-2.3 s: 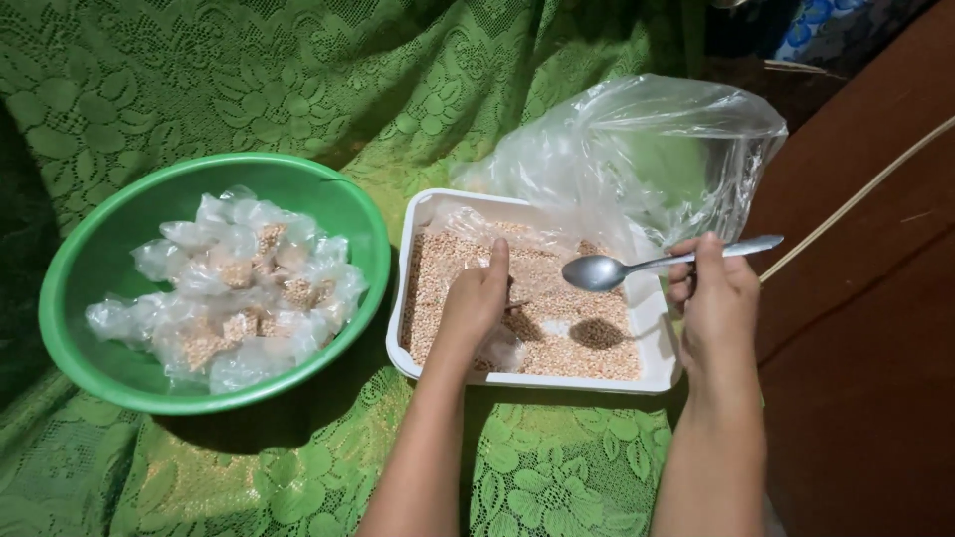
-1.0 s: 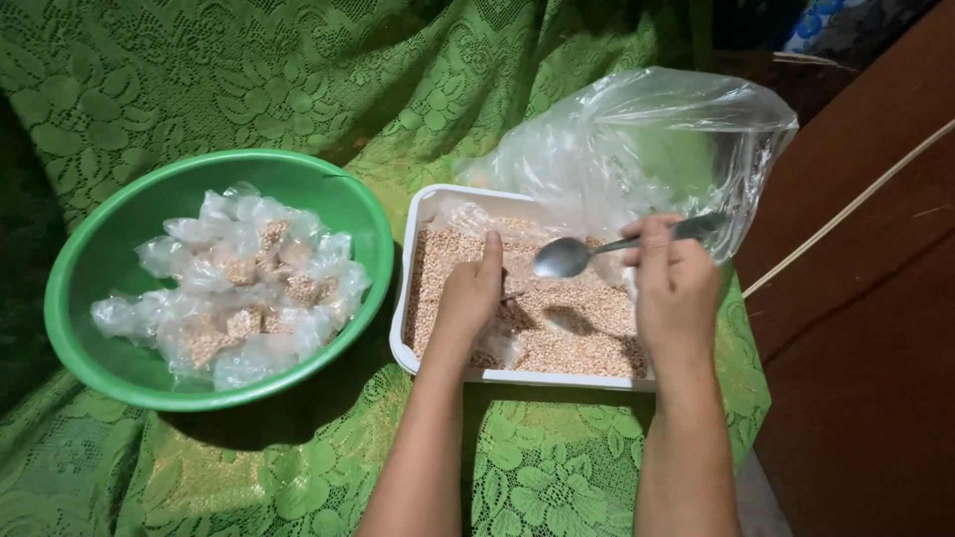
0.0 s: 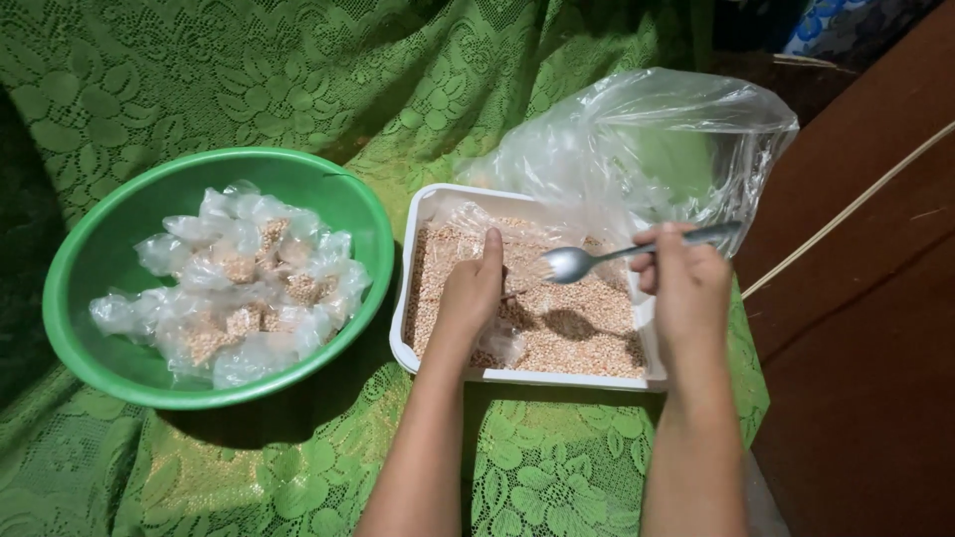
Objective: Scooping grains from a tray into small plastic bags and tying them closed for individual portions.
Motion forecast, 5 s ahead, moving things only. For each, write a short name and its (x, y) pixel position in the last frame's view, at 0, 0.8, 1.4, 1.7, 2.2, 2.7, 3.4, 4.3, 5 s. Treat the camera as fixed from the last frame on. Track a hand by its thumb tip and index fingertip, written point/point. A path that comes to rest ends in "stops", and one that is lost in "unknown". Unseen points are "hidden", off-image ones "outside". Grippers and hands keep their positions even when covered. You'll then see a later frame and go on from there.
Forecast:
metal spoon: (627, 252) (601, 293) stops
small clear plastic bag: (504, 325) (511, 312) (516, 284) (534, 277) (584, 258) (584, 256) (550, 257) (550, 260) (537, 259)
left hand: (505, 235)/(512, 286) (507, 228)/(524, 222) (530, 199)/(538, 189) (563, 220)/(562, 199) (580, 309)/(576, 294) (596, 298)/(603, 298) (535, 268)/(538, 294) (533, 270)/(519, 269) (552, 254)/(543, 236)
right hand: (673, 229)/(640, 242) (643, 267)/(669, 256) (542, 292)/(529, 277) (546, 249)/(545, 238) (622, 221)/(624, 219) (613, 227)/(615, 230) (720, 229)/(764, 205) (638, 222)/(607, 238) (584, 241)/(618, 189)

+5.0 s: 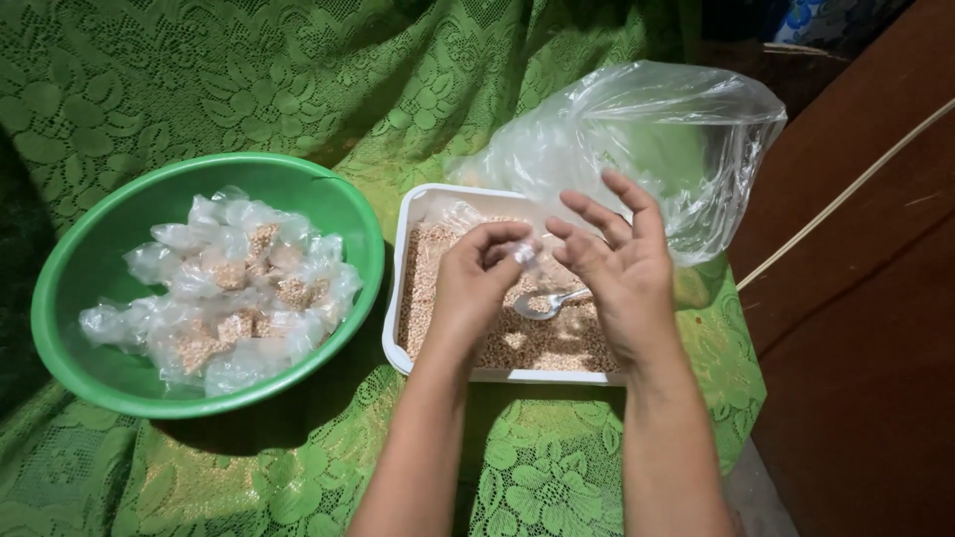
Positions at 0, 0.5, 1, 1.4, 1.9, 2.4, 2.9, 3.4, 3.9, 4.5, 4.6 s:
small clear plastic bag: (525, 257) (532, 251) (530, 248) (534, 234) (234, 237) (202, 332) stops
small clear plastic bag: hidden hidden hidden hidden (501, 261) (493, 264) (529, 262) (539, 279) (541, 271) (472, 293) (467, 301)
left hand: (537, 252)/(529, 234) (544, 257)/(540, 246) (529, 247)/(540, 265) (522, 230)/(527, 248) (273, 180)/(253, 198) (457, 227)/(445, 222) (491, 284)/(498, 277) (527, 296)/(524, 284) (567, 298)/(534, 250) (488, 243)/(501, 241) (493, 237)/(500, 252)
right hand: (567, 238)/(601, 185) (543, 260)/(553, 256) (551, 247)/(553, 244) (538, 247)/(539, 243) (579, 265)/(576, 252) (515, 301)/(508, 277) (570, 269)/(567, 232) (555, 285)/(555, 261) (567, 264)/(576, 234) (571, 285)/(578, 279) (575, 275)/(576, 259)

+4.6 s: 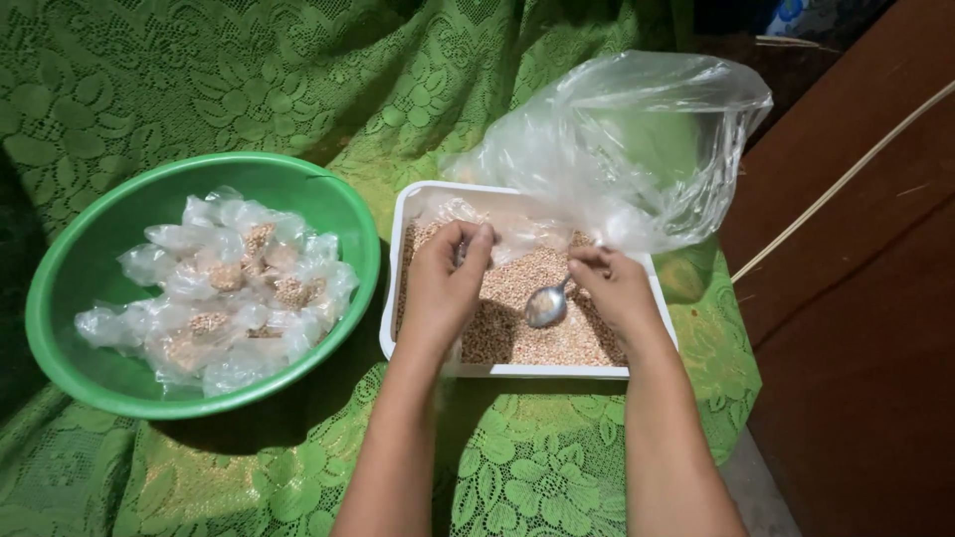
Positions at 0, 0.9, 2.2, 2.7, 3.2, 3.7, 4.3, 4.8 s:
metal spoon: (569, 282) (546, 270) (539, 272) (529, 262) (573, 257) (625, 256) (567, 289) (543, 281)
small clear plastic bag: (463, 298) (445, 323) stops
left hand: (487, 234)/(495, 249) (469, 228)/(477, 252) (460, 223)/(467, 261) (459, 221)/(466, 256) (452, 219)/(461, 254) (451, 221)/(463, 263) (462, 223)/(471, 267) (460, 223)/(469, 266)
right hand: (570, 271)/(571, 255) (555, 254)/(572, 214) (558, 264)/(545, 277) (547, 249)/(529, 258) (585, 252)/(569, 270) (634, 253)/(615, 269) (568, 280)/(562, 307) (553, 260)/(549, 271)

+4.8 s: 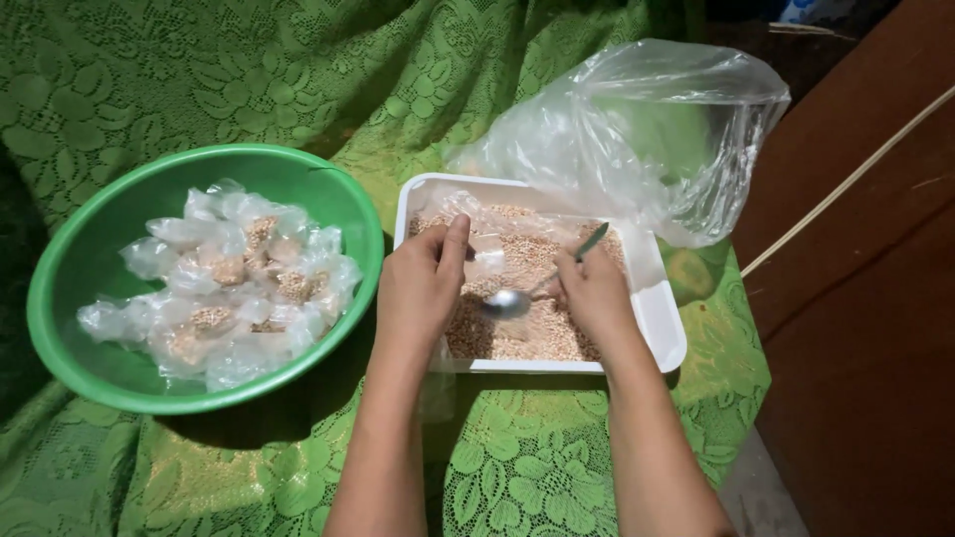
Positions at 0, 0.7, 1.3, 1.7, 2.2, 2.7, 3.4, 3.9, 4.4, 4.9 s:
metal spoon: (549, 277) (531, 282) (576, 270) (612, 245) (637, 235) (632, 234) (620, 235) (598, 226) (621, 252) (627, 244)
small clear plastic bag: (452, 318) (452, 320) (452, 320) (455, 327) (455, 328) (455, 338) (457, 338) (477, 346) (472, 360) (480, 356)
left hand: (464, 217)/(473, 261) (473, 221)/(481, 267) (466, 217)/(476, 265) (474, 226)/(482, 274) (489, 236)/(491, 278) (490, 238)/(492, 287) (489, 241)/(491, 291) (489, 228)/(518, 284) (456, 202)/(498, 230) (485, 232)/(507, 286)
right hand: (559, 255)/(555, 266) (539, 266)/(536, 270) (602, 251)/(580, 261) (648, 230)/(625, 233) (679, 217)/(657, 220) (672, 214)/(647, 219) (663, 214)/(637, 219) (625, 216)/(600, 224) (633, 240)/(616, 253) (656, 229)/(629, 234)

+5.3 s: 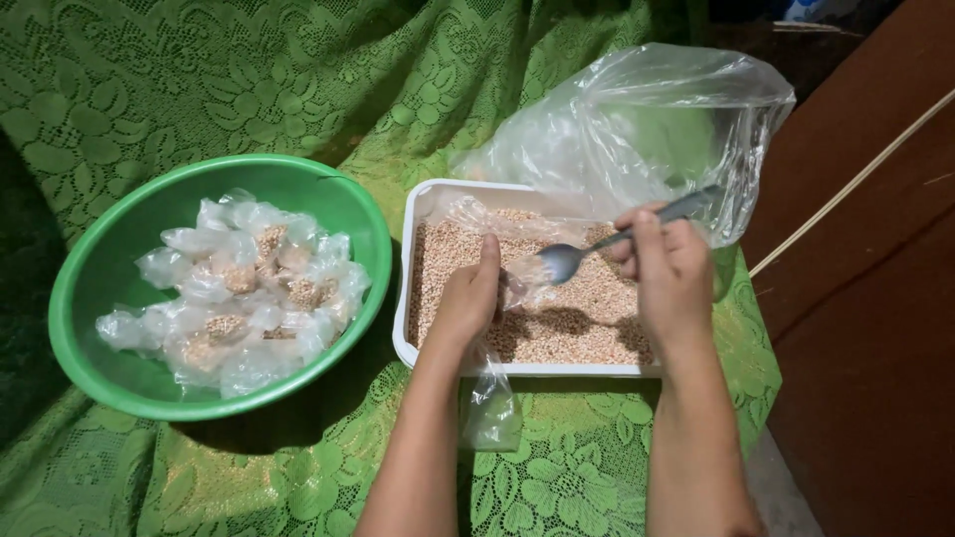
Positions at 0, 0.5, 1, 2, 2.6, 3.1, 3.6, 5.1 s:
metal spoon: (618, 237) (592, 272) (555, 279) stops
small clear plastic bag: (491, 365) (493, 315) (546, 129) (587, 243) (570, 272) (545, 230) (582, 240) (284, 255)
large clear plastic bag: (648, 139) (648, 139) (648, 139) (648, 139) (648, 139) (648, 139) (648, 139) (628, 137)
left hand: (499, 240)/(520, 293) (508, 175)/(528, 194) outside (540, 264)/(537, 256) (569, 251)/(575, 248) (543, 220)/(542, 217) (585, 262)/(579, 257) (450, 187)/(428, 162)
right hand: (648, 215)/(620, 227) (617, 247)/(616, 249) (657, 212)/(671, 184) (686, 209)/(689, 182) (582, 242)/(585, 227) (544, 261)/(552, 241) (595, 236)/(592, 228) (718, 86)/(726, 74)

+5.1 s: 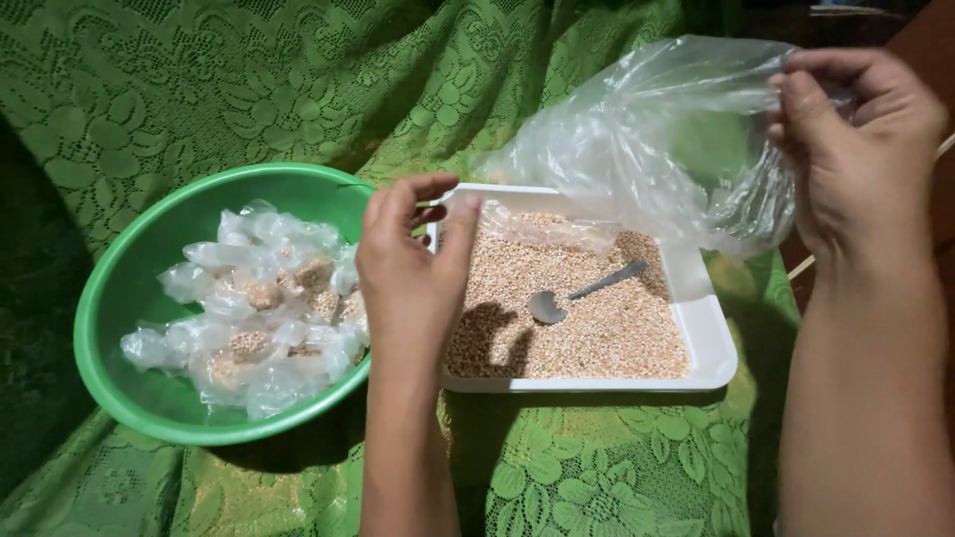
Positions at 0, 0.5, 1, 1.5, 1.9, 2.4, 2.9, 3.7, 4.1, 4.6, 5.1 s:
large clear plastic bag: (664, 142) (686, 134) (679, 149) (643, 120) (681, 132) stops
small clear plastic bag: hidden (577, 237) (530, 305) (530, 305) (530, 305) (530, 305) (530, 305) (525, 285) hidden hidden hidden
bunch of small clear plastic bags: hidden hidden hidden (641, 210) (567, 236) (564, 235) (573, 238) stops
small clear plastic bag: hidden hidden hidden hidden hidden hidden (558, 244) (543, 167) (595, 242) (558, 258) (496, 272)
left hand: (481, 202)/(456, 175) (523, 244)/(512, 243) (529, 247)/(508, 216) (472, 210)/(455, 184) (449, 202)/(434, 177) (499, 230)/(486, 196) (505, 264)/(504, 248) (497, 213)/(531, 251) (550, 299)/(525, 295) (517, 235)/(531, 207) (499, 225)/(506, 209)
right hand: (768, 86)/(778, 74) (663, 217)/(660, 193) (656, 173)/(673, 145) (669, 175)/(665, 156) (608, 279)/(597, 226) (633, 270)/(616, 240) (626, 270)/(608, 241) (586, 247)/(585, 232) (664, 195)/(680, 179) (602, 276)/(601, 253) (584, 310)/(582, 305)

